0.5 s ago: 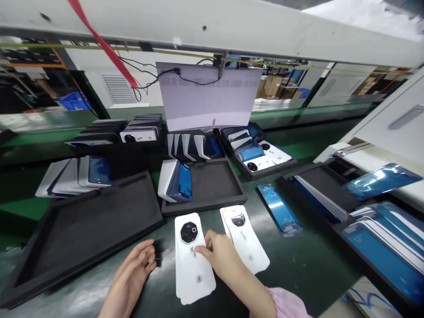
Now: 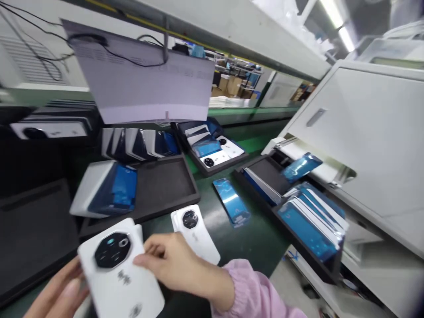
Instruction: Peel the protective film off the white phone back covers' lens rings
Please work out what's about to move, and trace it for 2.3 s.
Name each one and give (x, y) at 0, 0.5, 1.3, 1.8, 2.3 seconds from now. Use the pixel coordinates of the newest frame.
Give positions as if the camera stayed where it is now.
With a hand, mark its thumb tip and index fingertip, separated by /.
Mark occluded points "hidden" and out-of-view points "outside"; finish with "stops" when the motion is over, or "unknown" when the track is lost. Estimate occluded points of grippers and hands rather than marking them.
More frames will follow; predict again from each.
white phone back cover with octagonal lens ring: (123, 276) (140, 297) (130, 297) (128, 295) (125, 292)
right hand: (129, 267)/(142, 267) (143, 263)/(136, 243) (149, 256)/(141, 262) (152, 261)/(142, 263) (151, 264)/(139, 265)

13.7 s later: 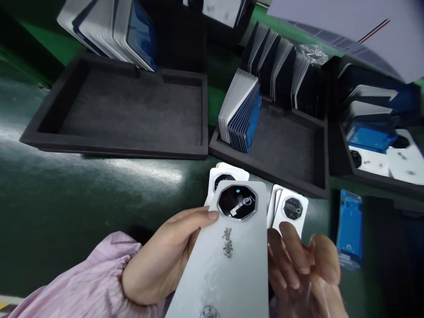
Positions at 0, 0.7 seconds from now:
white phone back cover with octagonal lens ring: (226, 258) (242, 266)
left hand: (224, 212)/(235, 219) (247, 246)/(256, 258)
right hand: (313, 265)/(317, 279) (273, 230)/(288, 220)

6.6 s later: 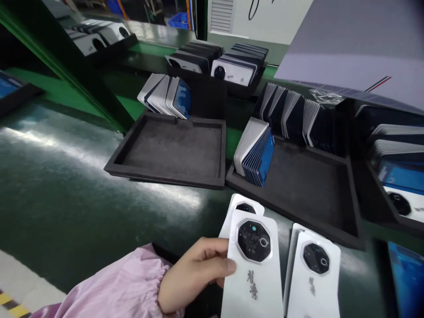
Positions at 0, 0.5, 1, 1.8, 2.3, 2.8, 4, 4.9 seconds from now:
white phone back cover with octagonal lens ring: (252, 281) (252, 268) (253, 275) (246, 275) (247, 281) (251, 278) (247, 291) (245, 276)
clear protective lens film: hidden hidden (254, 245) (249, 246) (249, 249) (256, 251) (255, 261) (253, 257)
left hand: (245, 268)/(256, 277) (256, 262)/(266, 273) (241, 286)/(264, 296) (231, 291)/(260, 307) (237, 290)/(253, 313) (235, 296)/(252, 313) (245, 265)/(246, 259) (235, 270)/(238, 288)

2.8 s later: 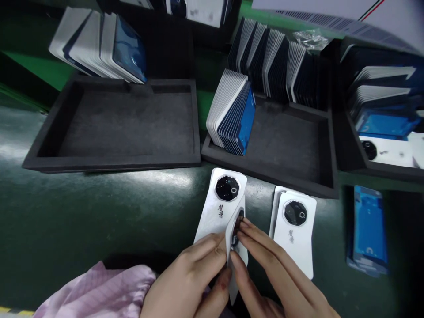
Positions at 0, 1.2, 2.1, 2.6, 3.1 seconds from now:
white phone back cover with octagonal lens ring: (235, 252) (230, 269) (229, 252) (235, 268) (235, 265)
clear protective lens film: (238, 225) (238, 236) (236, 232) (251, 233) (251, 232)
left hand: (220, 270)/(238, 280) (227, 244)/(229, 234) (219, 247)/(222, 264) (240, 261)/(248, 237) (239, 263)/(245, 237)
right hand: (242, 246)/(238, 233) (241, 247)/(241, 232) (230, 254)/(230, 253) (260, 241)/(257, 248) (259, 240)/(266, 232)

